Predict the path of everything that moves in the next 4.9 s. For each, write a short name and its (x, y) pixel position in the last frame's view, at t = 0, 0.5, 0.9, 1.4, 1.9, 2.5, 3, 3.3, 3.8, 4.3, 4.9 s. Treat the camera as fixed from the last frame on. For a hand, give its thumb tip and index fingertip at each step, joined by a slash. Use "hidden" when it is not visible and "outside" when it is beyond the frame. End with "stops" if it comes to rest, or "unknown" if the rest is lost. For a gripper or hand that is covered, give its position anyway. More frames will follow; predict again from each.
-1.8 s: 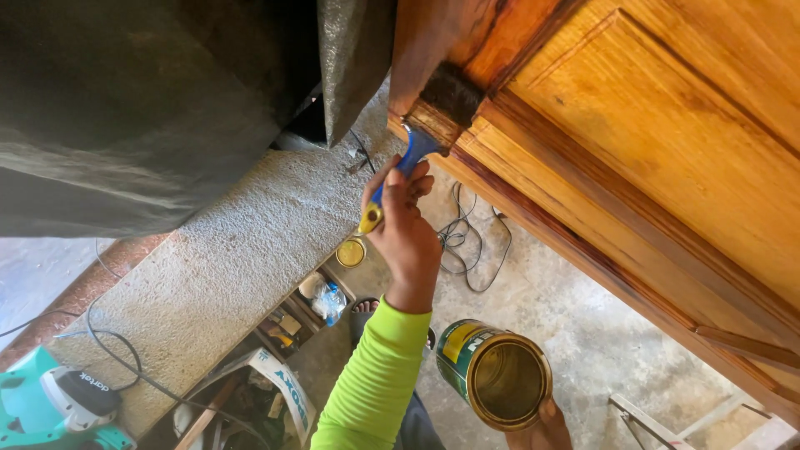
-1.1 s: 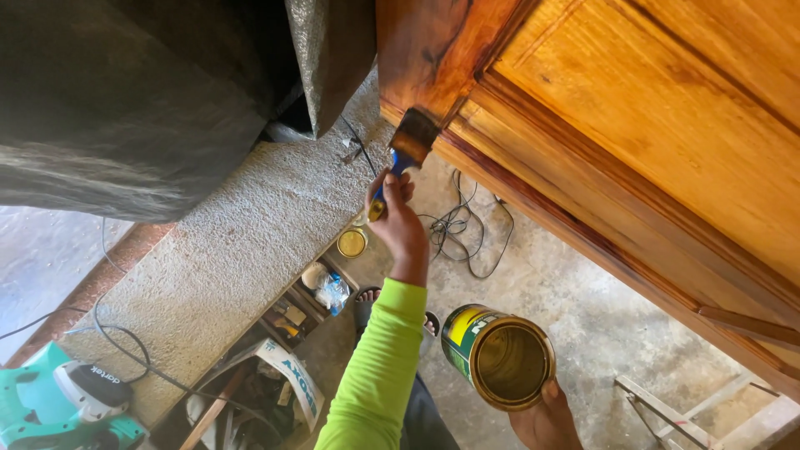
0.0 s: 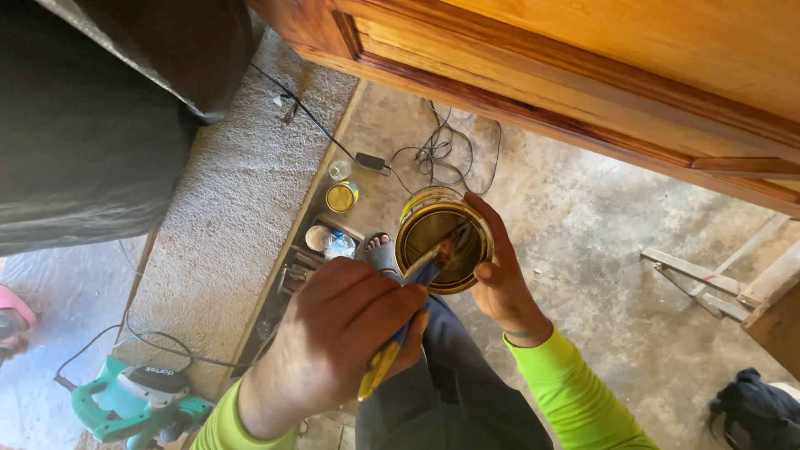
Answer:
blue-handled paintbrush: (424, 271) (448, 277) (462, 259) (459, 257) (458, 251) (420, 262) (335, 243) (326, 236) (272, 90) (290, 70) (311, 92)
open green and yellow varnish can: (442, 243) (447, 241) (453, 238) (460, 236) (459, 235) (449, 239) (425, 224) (418, 215) (415, 222) stops
left hand: (420, 321)/(419, 298) (444, 321)/(450, 301) (467, 284)/(469, 265) (468, 256)/(462, 242) (462, 255)/(460, 237) (412, 280)/(410, 264) (275, 252)/(280, 247) (270, 248)/(282, 240) (259, 146)/(260, 120) (278, 117)/(279, 94) (299, 129)/(301, 114)
right hand: (483, 270)/(467, 200) (486, 272)/(474, 197) (485, 271)/(476, 197) (493, 273)/(480, 197) (492, 270)/(477, 196) (488, 267)/(477, 196) (453, 251)/(447, 182) (442, 241)/(439, 183) (440, 241)/(438, 193) stops

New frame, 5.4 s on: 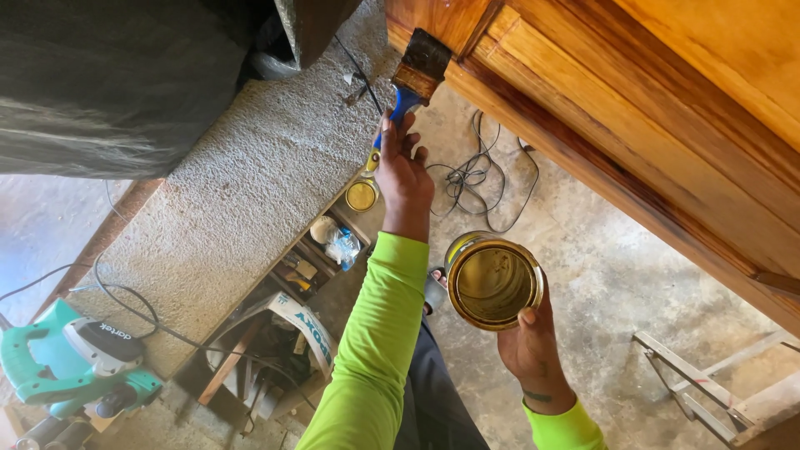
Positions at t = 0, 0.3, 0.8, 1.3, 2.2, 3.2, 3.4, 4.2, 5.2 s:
blue-handled paintbrush: (409, 95) (414, 77) (418, 94) (417, 92) (388, 77) (374, 56) (360, 50) (390, 45) (432, 52)
left hand: (384, 126)/(389, 112) (382, 121)/(389, 97) (394, 128)/(399, 110) (393, 120)/(398, 106) (365, 116)/(369, 97) (345, 84)/(351, 68) (329, 87)/(335, 69) (354, 83)/(363, 62) (385, 103)/(396, 72)

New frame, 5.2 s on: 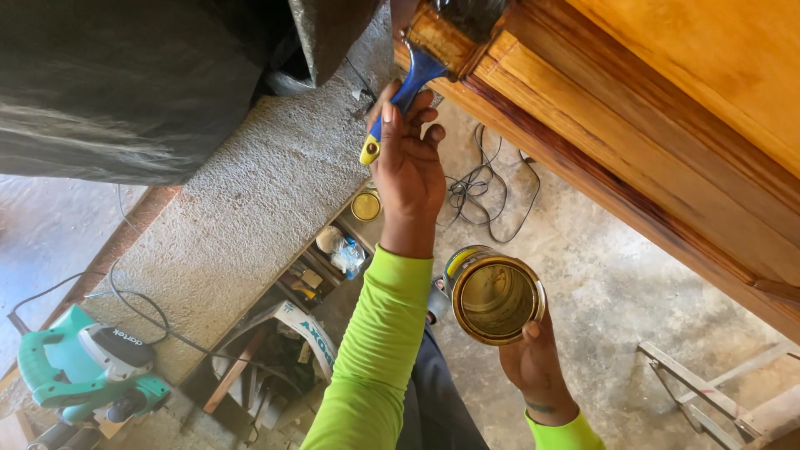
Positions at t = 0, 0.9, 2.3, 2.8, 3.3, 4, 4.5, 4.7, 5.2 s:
blue-handled paintbrush: (426, 66) (424, 95) (406, 211) (412, 282) (489, 407) outside (469, 220) (472, 167) (481, 147)
open green and yellow varnish can: (495, 295) (497, 297) (518, 304) (533, 331) (593, 403) outside (611, 435) (603, 406) (564, 360)
left hand: (383, 115)/(393, 86) (396, 128)/(403, 111) (361, 226)/(373, 221) (374, 345)/(382, 297) outside/(476, 428) outside (457, 245)/(456, 232) (469, 191)/(467, 178) (478, 173)/(471, 160)
right hand: (530, 322)/(514, 273) (532, 322)/(516, 272) (555, 337)/(538, 284) (568, 367)/(558, 306) (628, 445)/(612, 386) outside/(636, 425) outside/(631, 425) outside/(627, 396) (606, 398)/(584, 354)

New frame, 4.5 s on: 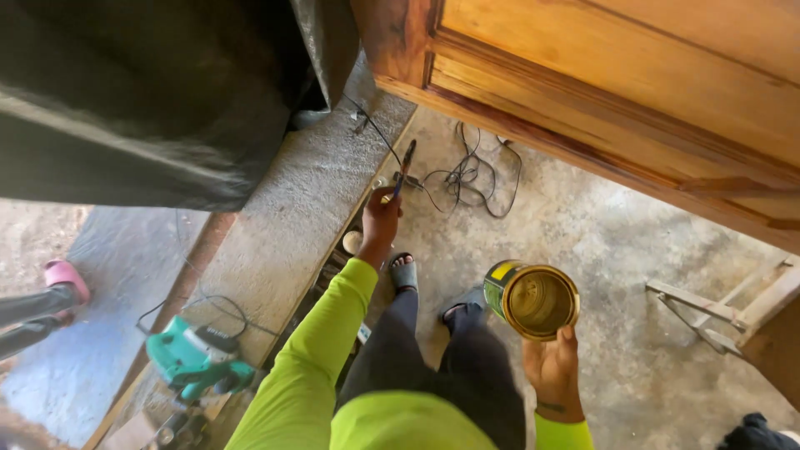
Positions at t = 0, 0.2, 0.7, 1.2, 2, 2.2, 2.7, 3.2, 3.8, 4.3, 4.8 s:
blue-handled paintbrush: (401, 179) (394, 139) (398, 124) (400, 124) (356, 103) (382, 108) (354, 101) (384, 105) (343, 99) (407, 115) (362, 106)
open green and yellow varnish can: (532, 299) (522, 278) (491, 257) (480, 245) (467, 234) stops
left hand: (398, 201)/(395, 192) (396, 158)/(394, 150) (400, 143)/(395, 137) (395, 141)/(395, 133) (362, 120)/(358, 111) (379, 126)/(375, 118) (358, 118)/(355, 110) (384, 124)/(382, 116) (346, 117)/(345, 109) (403, 134)/(402, 124) (366, 120)/(366, 114)
right hand: (562, 327)/(553, 290) (554, 302)/(544, 268) (521, 271)/(511, 251) (508, 254)/(499, 237) (490, 241)/(483, 227) (487, 240)/(480, 227) stops

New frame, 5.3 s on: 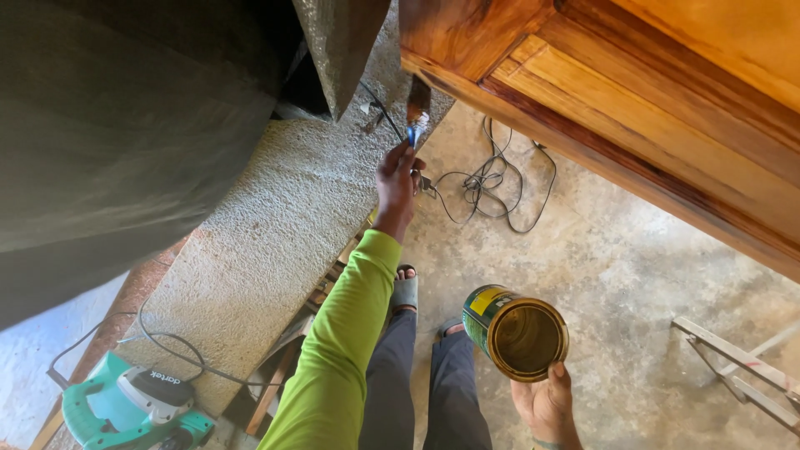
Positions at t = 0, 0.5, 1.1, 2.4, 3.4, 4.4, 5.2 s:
blue-handled paintbrush: (414, 130) (399, 111) (416, 127) (411, 107) (466, 128) (482, 136) (455, 127)
open green and yellow varnish can: (518, 334) (516, 334) (510, 332) (514, 332) (521, 329) (521, 329) (537, 324)
left hand: (409, 149)/(410, 138) (393, 126)/(397, 123) (416, 150)/(414, 137) (410, 131)/(411, 117) (471, 151)/(468, 138) (475, 158)/(476, 146) (452, 155)/(455, 144)
right hand: (555, 361)/(532, 322) (554, 362)/(530, 322) (548, 359)/(525, 319) (552, 360)/(530, 322) (557, 357)/(535, 319) (559, 361)/(536, 319) (573, 359)/(554, 319)

